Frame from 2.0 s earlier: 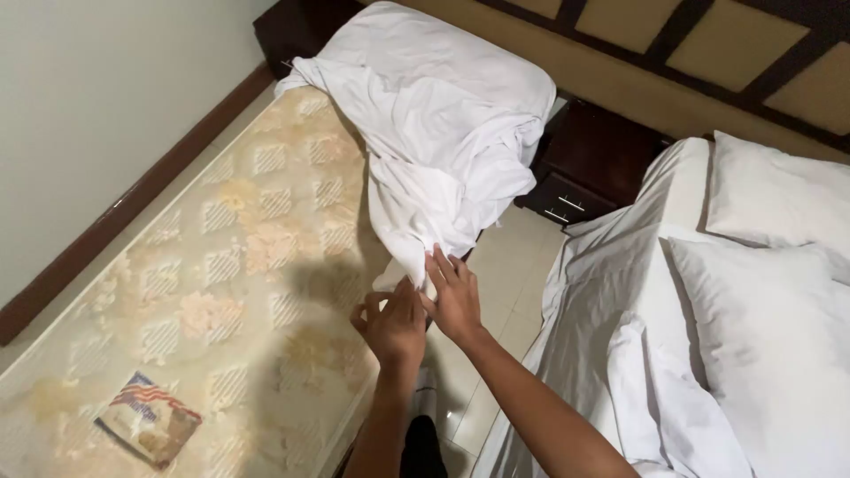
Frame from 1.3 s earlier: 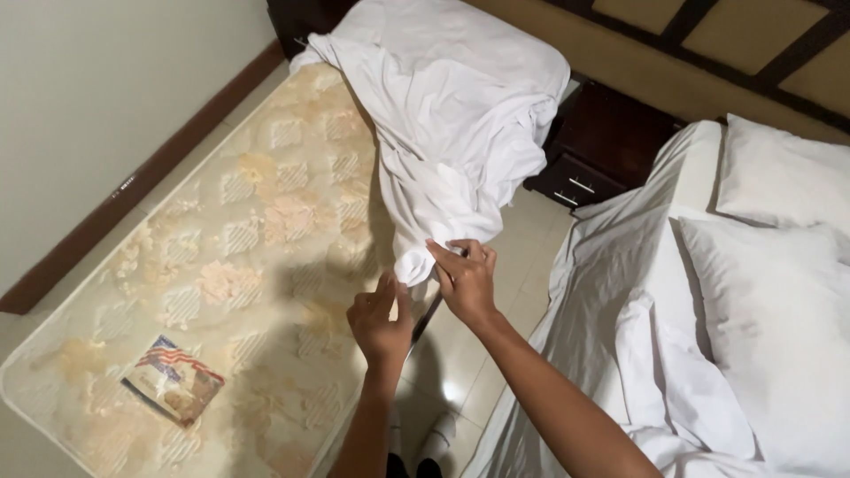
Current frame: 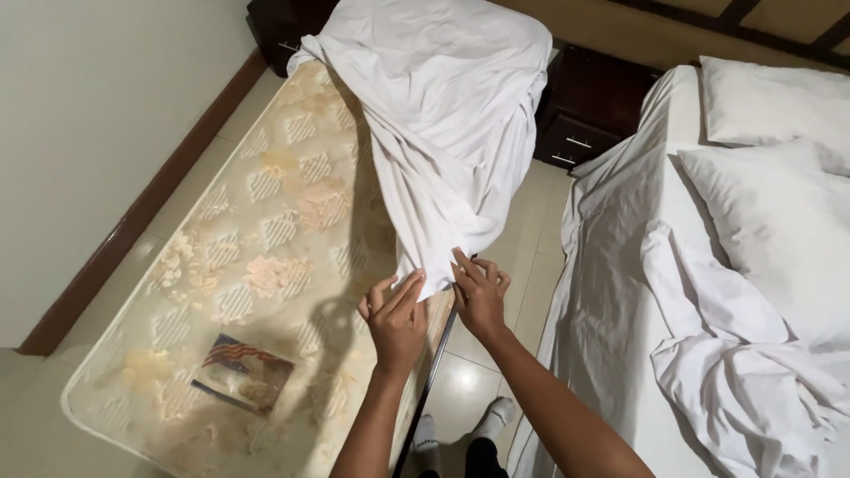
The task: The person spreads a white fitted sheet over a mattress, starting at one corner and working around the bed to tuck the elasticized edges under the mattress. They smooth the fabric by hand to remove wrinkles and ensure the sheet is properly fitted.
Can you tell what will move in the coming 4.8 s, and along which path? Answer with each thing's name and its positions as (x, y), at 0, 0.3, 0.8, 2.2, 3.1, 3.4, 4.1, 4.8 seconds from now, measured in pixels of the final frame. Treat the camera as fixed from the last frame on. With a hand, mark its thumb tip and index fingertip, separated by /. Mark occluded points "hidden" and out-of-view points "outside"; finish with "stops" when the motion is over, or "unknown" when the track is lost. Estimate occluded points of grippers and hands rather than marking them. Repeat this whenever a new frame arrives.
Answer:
white fitted sheet: (445, 117) (447, 118) (449, 120) (431, 134) (422, 141) (424, 144) (435, 154) (447, 161)
left hand: (419, 298)/(422, 277) (409, 302)/(410, 282) (424, 304)/(420, 281) (421, 322)/(415, 282) (412, 305)/(416, 291) (405, 307)/(406, 283) (418, 321)/(417, 312) (426, 341)/(425, 335)
right hand: (454, 287)/(451, 266) (444, 297)/(437, 274) (438, 305)/(430, 287) (431, 310)/(421, 282) (429, 317)/(431, 299) (434, 309)/(431, 298) (439, 319)/(438, 304) (440, 355)/(435, 340)

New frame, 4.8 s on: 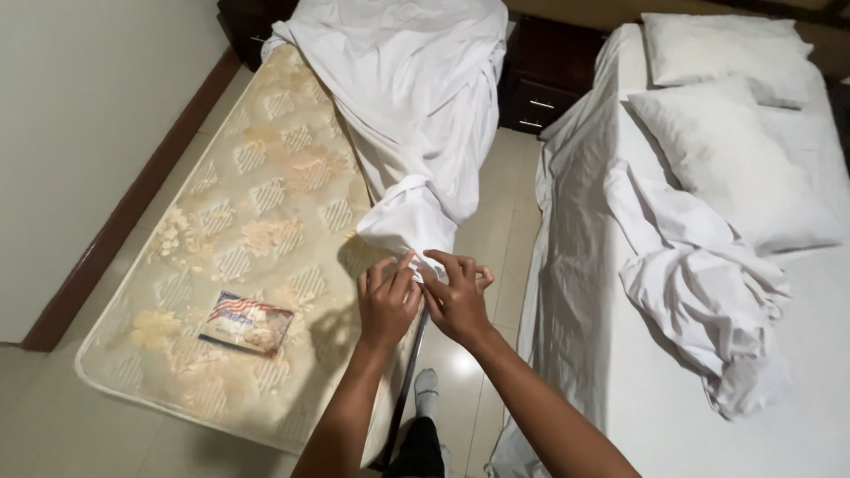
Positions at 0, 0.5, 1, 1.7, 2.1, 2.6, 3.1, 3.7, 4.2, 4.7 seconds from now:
white fitted sheet: (409, 106) (414, 110) (424, 115) (403, 133) (387, 140) (387, 143) (381, 143) (359, 160) (352, 172) (335, 138)
left hand: (411, 280)/(409, 274) (402, 290)/(403, 283) (367, 296)/(371, 284) (251, 277)/(252, 243) (171, 253)/(178, 234) (216, 297)/(236, 291) (204, 304)/(228, 291) (134, 346)/(132, 339) (124, 388)/(132, 378) (13, 317)/(29, 283)
right hand: (425, 289)/(418, 275) (415, 309)/(408, 297) (380, 319)/(372, 310) (310, 322)/(304, 315) (308, 324)/(304, 317) (211, 357)/(233, 310) (215, 359)/(209, 333) (179, 422)/(166, 394) (179, 450)/(182, 422) (128, 392)/(144, 355)

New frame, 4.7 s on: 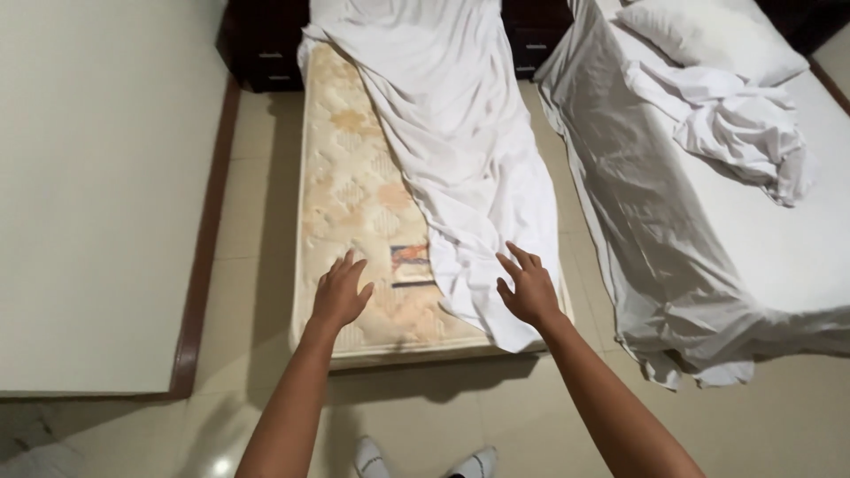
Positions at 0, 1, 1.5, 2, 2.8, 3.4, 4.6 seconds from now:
left hand: (371, 285)/(364, 260) (186, 209)/(175, 179) (162, 178)/(152, 147) (159, 152)/(155, 125) (152, 113)/(156, 89) (177, 75)/(179, 54) (268, 3)/outside
right hand: (501, 282)/(498, 256) (334, 198)/(338, 165) (309, 171)/(313, 139) (304, 165)/(313, 135) (268, 137)/(278, 109) (290, 93)/(301, 66) (349, 20)/outside

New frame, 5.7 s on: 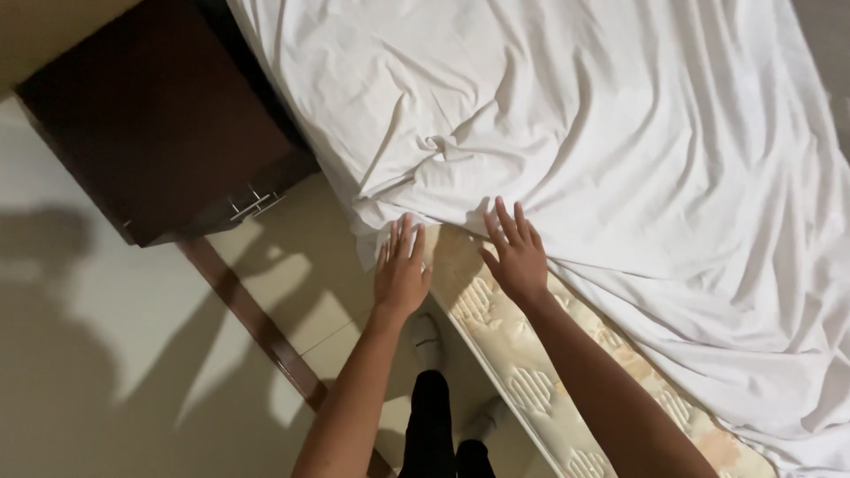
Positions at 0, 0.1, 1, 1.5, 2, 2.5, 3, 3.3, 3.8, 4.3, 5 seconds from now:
white fitted sheet: (611, 166) (611, 166) (604, 167) (595, 155) (592, 144) (604, 155) (618, 188) (620, 192) (623, 196) (623, 195) (612, 199)
left hand: (427, 270)/(418, 227) (433, 262)/(422, 219) (431, 243)/(437, 208) (418, 252)/(429, 231) (436, 285)/(445, 268) (433, 272)/(438, 256) (438, 247)/(441, 230) (468, 266)/(478, 245) (470, 304)/(482, 287) (485, 339)/(495, 325) (489, 299)/(495, 283)
right hand: (480, 250)/(487, 213) (479, 241)/(484, 203) (474, 245)/(473, 197) (481, 232)/(469, 213) (483, 250)/(472, 238) (493, 251)/(481, 234) (484, 274)/(477, 242) (492, 281)/(492, 243) (518, 308)/(502, 283) (531, 347)/(515, 324) (525, 310)/(516, 295)

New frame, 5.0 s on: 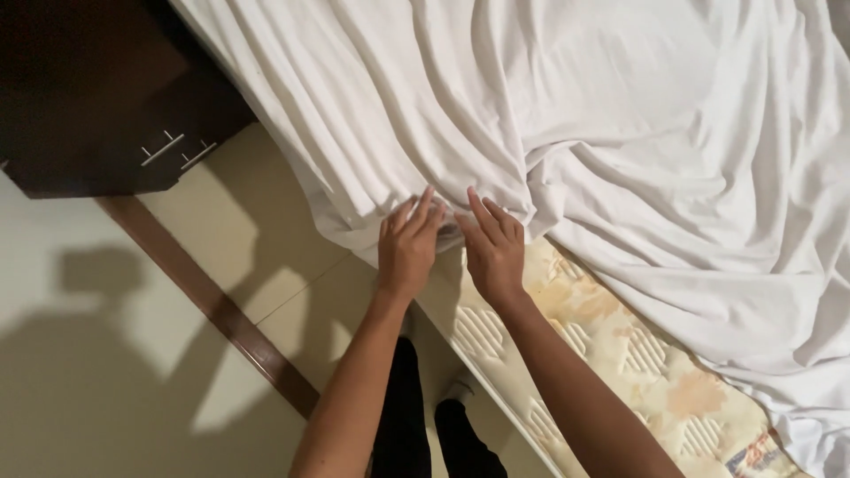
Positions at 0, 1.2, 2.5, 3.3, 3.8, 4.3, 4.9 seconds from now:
white fitted sheet: (564, 133) (550, 146) (548, 130) (528, 128) (547, 142) (577, 169) (602, 176)
left hand: (434, 223)/(440, 206) (416, 256)/(427, 232) (421, 204)/(428, 190) (435, 206)/(445, 175) (451, 230)/(458, 221) (498, 306)/(501, 295) (506, 263)/(513, 243)
right hand: (469, 231)/(460, 214) (468, 241)/(459, 230) (467, 259)/(470, 224) (457, 215)/(457, 173) (480, 234)/(474, 214) (521, 305)/(514, 285) (530, 308)/(545, 279)

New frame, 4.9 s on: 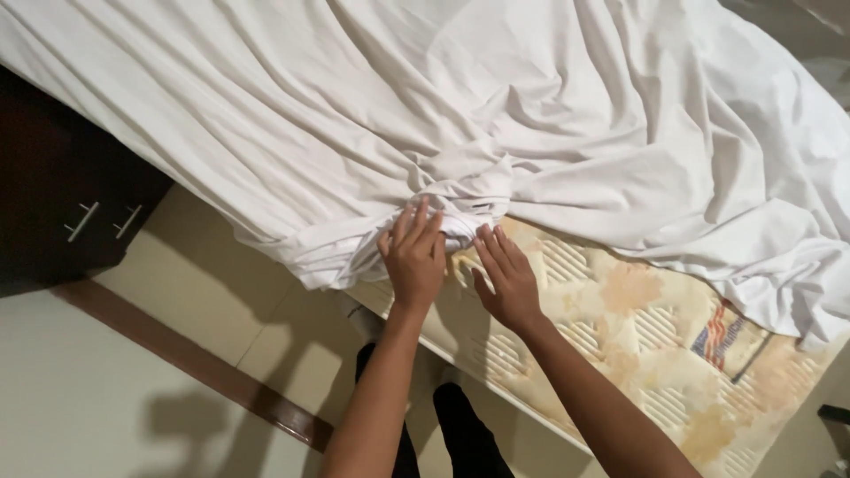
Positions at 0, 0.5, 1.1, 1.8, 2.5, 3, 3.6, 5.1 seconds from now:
white fitted sheet: (505, 119) (504, 116) (508, 113) (499, 130) (505, 125) (496, 121) (495, 131) (506, 153)
left hand: (440, 232)/(440, 211) (449, 233)/(455, 203) (446, 231)/(448, 209) (484, 301)/(490, 280) (499, 275)/(508, 246) (478, 229)/(465, 181) (466, 257)/(464, 210) (442, 337)/(454, 321)
right hand: (476, 269)/(477, 238) (466, 238)/(460, 191) (479, 227)/(464, 210) (523, 291)/(502, 275) (500, 221)/(495, 201) (501, 229)/(494, 193) (484, 241)/(476, 195) (487, 329)/(469, 306)

